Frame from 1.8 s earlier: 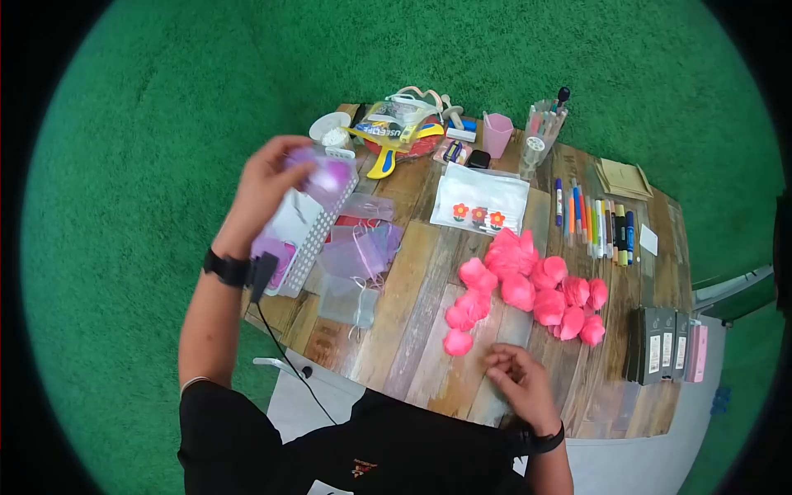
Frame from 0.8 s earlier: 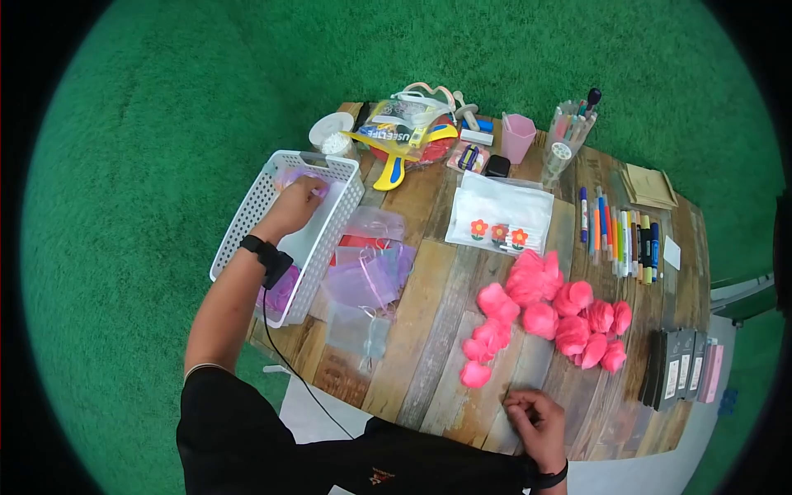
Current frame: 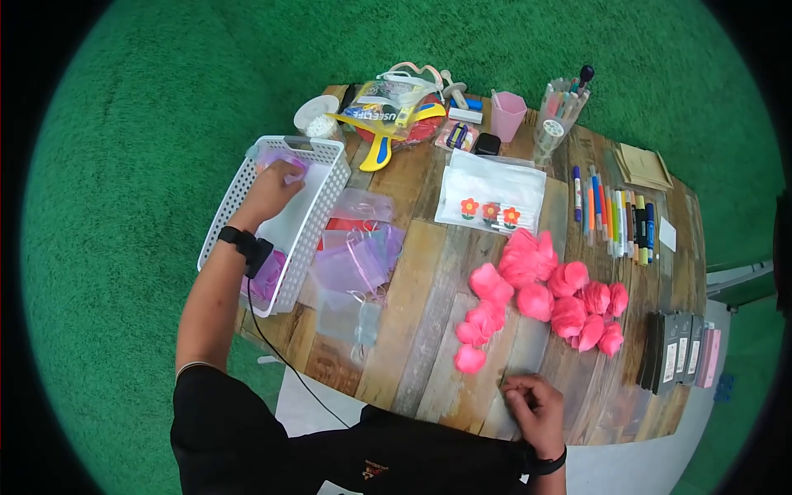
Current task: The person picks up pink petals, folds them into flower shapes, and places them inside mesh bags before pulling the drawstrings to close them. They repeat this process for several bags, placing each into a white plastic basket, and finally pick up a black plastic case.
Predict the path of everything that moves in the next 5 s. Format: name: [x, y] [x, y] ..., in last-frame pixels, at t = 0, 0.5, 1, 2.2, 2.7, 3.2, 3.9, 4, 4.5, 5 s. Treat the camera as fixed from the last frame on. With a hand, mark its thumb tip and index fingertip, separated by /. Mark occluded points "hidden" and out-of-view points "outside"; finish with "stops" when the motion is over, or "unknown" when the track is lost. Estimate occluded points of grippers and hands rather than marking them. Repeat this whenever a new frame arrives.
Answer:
empty lavender mesh bag: [343, 267] [343, 267] [343, 267] [348, 260] [414, 364] [431, 356] [412, 359] stops
bunch of pink petals: [469, 359] [469, 359] [469, 359] [469, 359] [469, 359] [468, 358] [467, 368] [470, 368] [448, 317] [444, 289]
left hand: [302, 186]/[298, 175] [323, 203]/[326, 186] [355, 280]/[351, 227] [325, 261]/[343, 246] [405, 357]/[423, 351] [442, 363]/[447, 349] [451, 375]/[459, 351] [463, 386]/[477, 349] [446, 320]/[465, 306] [443, 286]/[459, 276]
right hand: [509, 393]/[510, 386] [509, 394]/[509, 386] [511, 396]/[510, 388] [509, 395]/[509, 385] [506, 394]/[507, 384] [479, 366]/[490, 356] [480, 375]/[489, 371] [483, 377]/[493, 372] [481, 344]/[492, 336] [475, 338]/[486, 326]

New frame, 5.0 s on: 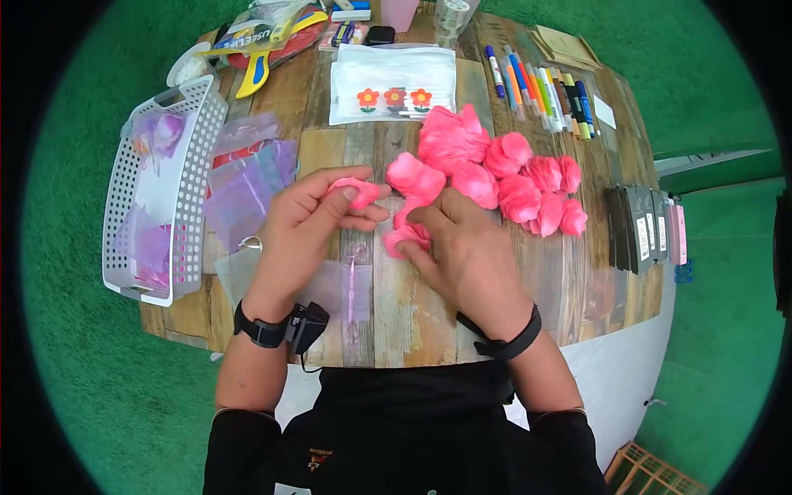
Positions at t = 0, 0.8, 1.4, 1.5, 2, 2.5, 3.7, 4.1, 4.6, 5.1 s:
bunch of pink petals: [356, 193] [386, 248] [390, 240] [390, 240] [391, 235] [390, 230] [386, 224] [389, 224] [393, 228] [393, 233]
left hand: [350, 184]/[370, 170] [386, 232]/[406, 222] [397, 246]/[419, 225] [397, 242]/[418, 226] [390, 231]/[412, 225] [392, 228]/[409, 221] [399, 240]/[409, 211] [399, 249]/[411, 203] [405, 261]/[414, 207] [406, 276]/[418, 213]
right hand: [412, 245]/[422, 226] [401, 245]/[405, 231] [408, 238]/[414, 229] [407, 240]/[412, 227] [409, 235]/[407, 210] [420, 233]/[422, 217] [412, 220]/[416, 211] [419, 231]/[415, 215] [420, 221]/[425, 213] [413, 228]/[422, 219]

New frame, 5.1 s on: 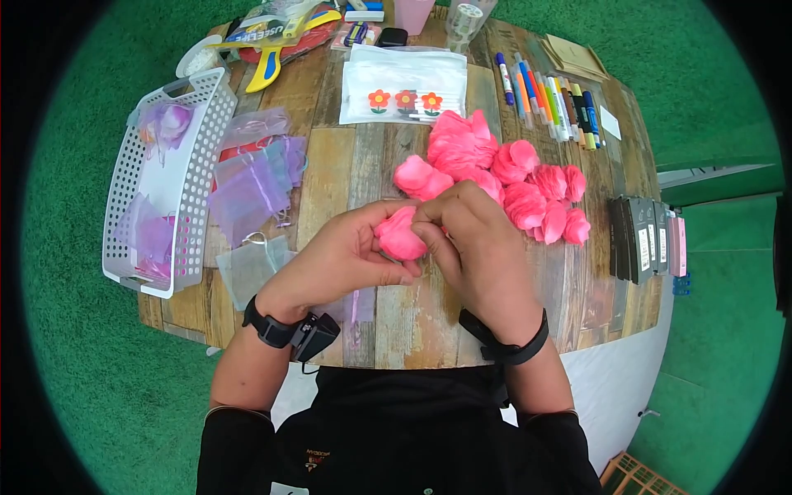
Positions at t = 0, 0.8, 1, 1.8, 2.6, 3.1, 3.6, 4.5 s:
bunch of pink petals: [401, 234] [390, 229] [382, 216] [370, 198] [390, 220] [394, 222] [380, 195] [391, 200]
left hand: [412, 277]/[426, 215] [399, 239]/[414, 202] [381, 211]/[398, 191] [364, 191]/[378, 180] [390, 212]/[404, 207] [395, 216]/[408, 212] [376, 189]/[389, 181] [376, 199]/[390, 178]
right hand: [422, 230]/[431, 221] [406, 234]/[405, 215] [397, 212]/[395, 194] [431, 232]/[452, 203] [433, 231]/[458, 206] [432, 229]/[450, 205] [421, 241]/[426, 224] [398, 206]/[406, 200]

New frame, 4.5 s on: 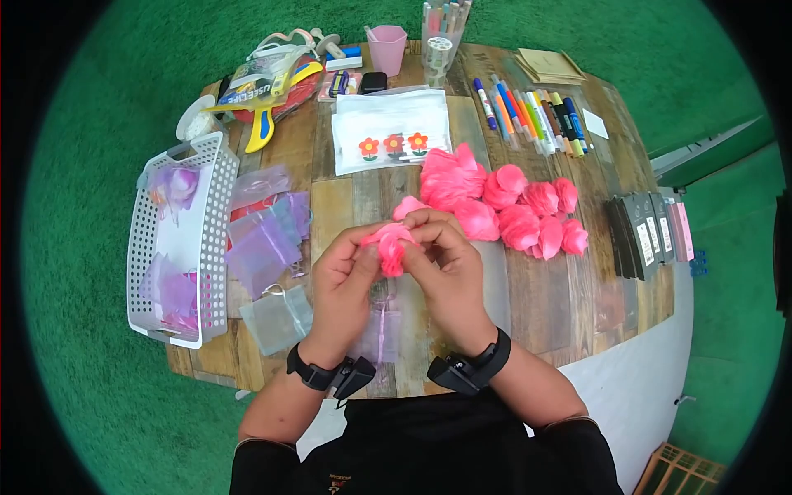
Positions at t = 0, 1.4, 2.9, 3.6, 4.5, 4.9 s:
bunch of pink petals: [390, 245] [334, 221] [351, 226] [357, 227] [372, 241] [380, 236]
left hand: [375, 247]/[386, 225] [324, 219]/[333, 208] [345, 222]/[352, 209] [353, 222]/[361, 214] [366, 234]/[381, 222] [383, 242]/[395, 224]
right hand: [396, 249]/[403, 243] [468, 181]/[465, 172] [414, 212]/[402, 207] [418, 185]/[407, 165] [384, 230]/[379, 212] [396, 229]/[389, 208]

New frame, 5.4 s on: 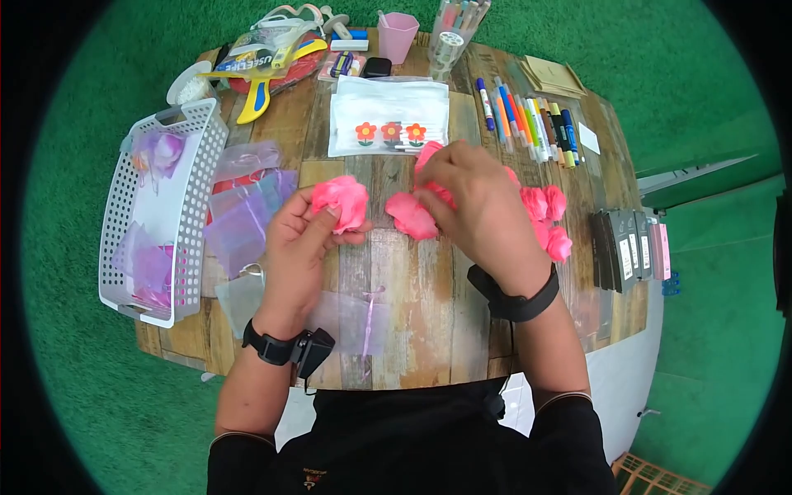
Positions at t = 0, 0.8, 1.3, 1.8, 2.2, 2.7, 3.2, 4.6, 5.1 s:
bunch of pink petals: [340, 202] [358, 211] [365, 216] [377, 222] [362, 219] [337, 205] [342, 207] [383, 262] [390, 268]
left hand: [334, 203]/[342, 187] [351, 212]/[359, 195] [366, 224]/[376, 202] [365, 220]/[382, 207] [358, 218]/[365, 204] [331, 202]/[338, 189] [336, 207]/[344, 190] [386, 258]/[399, 248] [382, 258]/[403, 245]
right hand: [425, 194]/[427, 179] [450, 219]/[454, 209] [388, 224]/[395, 215] [394, 215]/[400, 209] [389, 210]/[394, 202] [407, 220]/[405, 210] [405, 206]/[405, 201] [413, 262]/[399, 254] [414, 266]/[404, 259]

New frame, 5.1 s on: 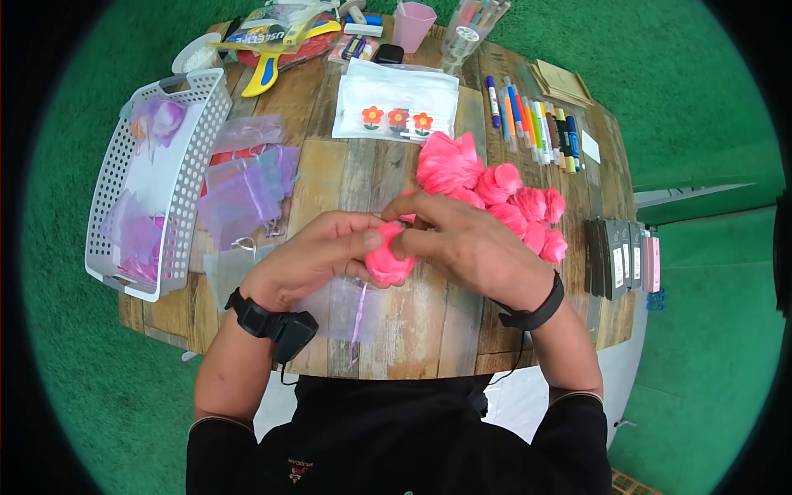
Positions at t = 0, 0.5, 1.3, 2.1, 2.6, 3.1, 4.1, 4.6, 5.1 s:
bunch of pink petals: [389, 254] [361, 206] [356, 196] [365, 196] [372, 207] [386, 211] [336, 185] [351, 193] [347, 192]
left hand: [382, 242]/[403, 232] [355, 204]/[371, 188] [351, 193]/[360, 177] [364, 203]/[369, 184] [373, 213]/[378, 189] [381, 221]/[386, 196] [325, 176]/[341, 168] [339, 184]/[354, 176] [337, 183]/[353, 177]
right hand: [414, 253]/[405, 245] [455, 205]/[457, 192] [436, 213]/[444, 213] [404, 227]/[407, 226] [396, 218]/[405, 213] [399, 216]/[406, 191] [433, 234]/[432, 215] [430, 228]/[430, 221] [428, 214]/[425, 209]

